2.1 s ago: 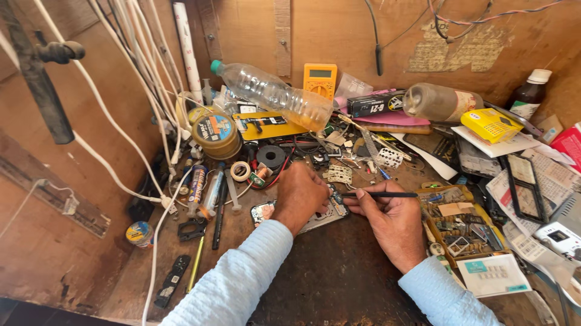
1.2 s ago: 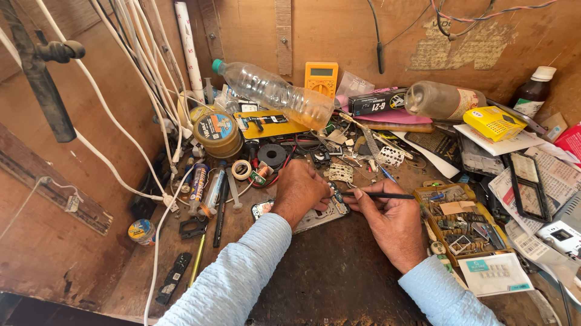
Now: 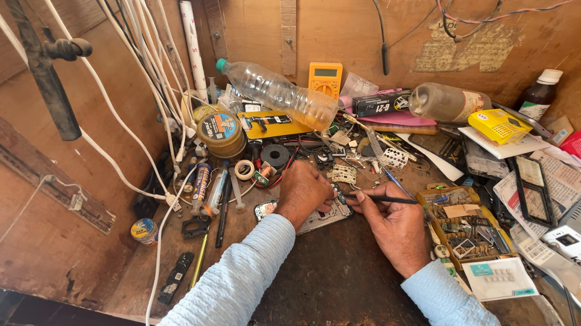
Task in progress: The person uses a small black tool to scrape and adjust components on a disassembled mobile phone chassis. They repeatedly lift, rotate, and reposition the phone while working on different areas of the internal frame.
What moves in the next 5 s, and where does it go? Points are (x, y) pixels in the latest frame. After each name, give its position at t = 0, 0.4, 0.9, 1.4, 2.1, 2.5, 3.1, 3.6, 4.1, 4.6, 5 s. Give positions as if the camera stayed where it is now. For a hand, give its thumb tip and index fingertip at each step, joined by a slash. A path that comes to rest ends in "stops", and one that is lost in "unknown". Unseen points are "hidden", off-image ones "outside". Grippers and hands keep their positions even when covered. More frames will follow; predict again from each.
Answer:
disassembled phone chassis: (304, 212) (300, 213) (295, 209) (303, 198) (352, 212) (394, 216) (424, 221) (433, 218) (462, 235) (522, 254) (555, 273)
black tweezers: (380, 198) (375, 201) (376, 192) (373, 184) (437, 197) (484, 200) (536, 207) (542, 204) outside outside outside
left hand: (335, 193)/(330, 193) (331, 192)/(325, 192) (322, 187)/(319, 189) (327, 179)/(326, 180) (380, 193)/(378, 192) (427, 196)/(421, 198) (462, 200)/(456, 201) (469, 194)/(463, 197) (501, 208)/(494, 212) (565, 223)/(554, 229) outside
right hand: (362, 198)/(360, 199) (355, 198)/(355, 199) (355, 188)/(354, 190) (356, 183)/(356, 183) (417, 196)/(413, 195) (464, 201)/(459, 200) (509, 204)/(504, 204) (518, 202)/(511, 203) (561, 217)/(552, 218) outside outside

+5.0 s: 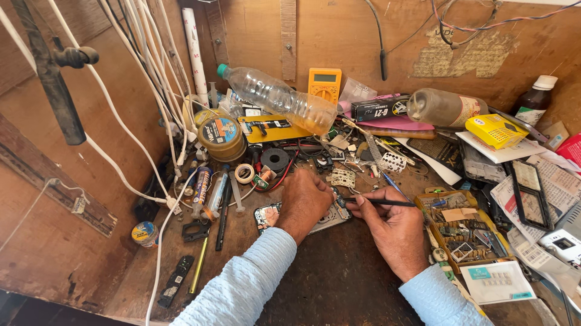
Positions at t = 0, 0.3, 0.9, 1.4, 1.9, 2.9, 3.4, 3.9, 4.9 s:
disassembled phone chassis: (304, 215) (312, 228) (347, 248) (377, 270) (395, 291) outside outside (303, 228) (338, 198)
black tweezers: (380, 202) (398, 216) (449, 241) (493, 262) (524, 288) outside outside (400, 202) (434, 170)
left hand: (333, 193)/(330, 197) (346, 205)/(341, 209) (381, 222)/(376, 227) (413, 242)/(409, 246) (435, 258)/(427, 262) outside (498, 294)/(487, 292) (341, 245)/(310, 197) (374, 214)/(332, 169)
right hand: (361, 200)/(360, 201) (377, 214)/(375, 214) (422, 238)/(417, 236) (463, 259)/(458, 258) (489, 281)/(482, 278) outside outside (381, 196)/(381, 199) (417, 165)/(405, 169)

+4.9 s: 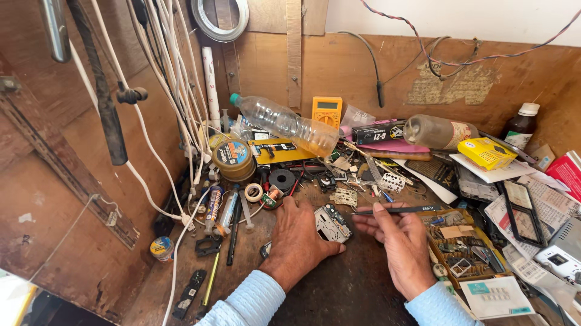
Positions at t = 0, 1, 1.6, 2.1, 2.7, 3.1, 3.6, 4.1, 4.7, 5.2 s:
disassembled phone chassis: (309, 235) (356, 269) (336, 279) (339, 296) (335, 309) (326, 305) (322, 312) outside (321, 324) (329, 312)
black tweezers: (396, 210) (408, 216) (379, 218) (381, 228) (380, 237) (370, 234) (364, 237) (363, 246) (401, 258) (414, 260)
left hand: (341, 251)/(305, 207) (357, 214)/(327, 198) (336, 229)/(338, 218) (346, 246)/(343, 229) (344, 257)/(341, 238) (334, 253)/(333, 234) (331, 259)/(328, 241) (328, 269)/(327, 252) (329, 266)/(330, 250) (336, 256)/(336, 242)
right hand: (381, 205)/(372, 208) (389, 223)/(391, 229) (356, 230)/(360, 233) (358, 244)/(360, 246) (356, 253)/(359, 255) (346, 249)/(349, 251) (340, 255)/(345, 258) (339, 264)/(343, 266) (386, 253)/(373, 253) (424, 243)/(398, 253)

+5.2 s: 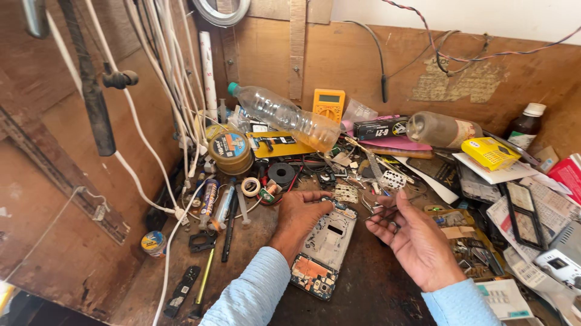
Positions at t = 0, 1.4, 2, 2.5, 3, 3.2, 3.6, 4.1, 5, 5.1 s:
disassembled phone chassis: (324, 250) (357, 258) (368, 258) (355, 256) (332, 255) (327, 254) (317, 249) (318, 252) (329, 250) (328, 250)
black tweezers: (395, 206) (443, 236) (451, 234) (424, 223) (394, 224) (387, 223) (377, 219) (381, 220) (389, 219) (388, 219)
left hand: (332, 206)/(332, 197) (365, 212)/(362, 201) (375, 214)/(372, 202) (362, 209)/(359, 200) (341, 209)/(339, 197) (337, 209)/(336, 199) (326, 209)/(325, 198) (327, 212)/(326, 200) (341, 210)/(340, 198) (341, 209)/(340, 198)
right hand: (403, 193)/(382, 202) (416, 225)/(414, 217) (423, 223)/(422, 215) (393, 215)/(387, 209) (364, 217)/(363, 213) (358, 217)/(358, 214) (348, 212)/(350, 204) (352, 214)/(352, 206) (360, 214)/(360, 208) (360, 215)/(360, 208)

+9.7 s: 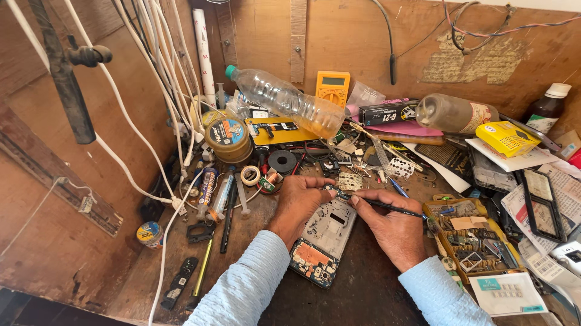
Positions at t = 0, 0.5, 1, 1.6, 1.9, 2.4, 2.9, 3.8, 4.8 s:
disassembled phone chassis: (323, 238) (322, 236) (320, 234) (322, 228) (321, 224) (329, 228) (326, 216) (342, 207) (323, 195)
black tweezers: (386, 206) (383, 204) (381, 202) (424, 167) (444, 167) (426, 171) (419, 171) (425, 187) (425, 187)
left hand: (335, 194)/(336, 183) (334, 193)/(333, 182) (333, 191)/(333, 180) (333, 188)/(332, 177) (328, 198)/(317, 162) (332, 199)/(314, 160) (336, 189)/(318, 148) (341, 184)/(317, 132) (314, 200)/(302, 191)
right hand: (356, 201)/(355, 194) (353, 199)/(354, 192) (352, 196)/(351, 190) (403, 163)/(393, 172) (417, 180)/(422, 185) (422, 194)/(439, 195) (417, 186)/(441, 181) (392, 204)/(378, 206) (369, 212)/(355, 210)

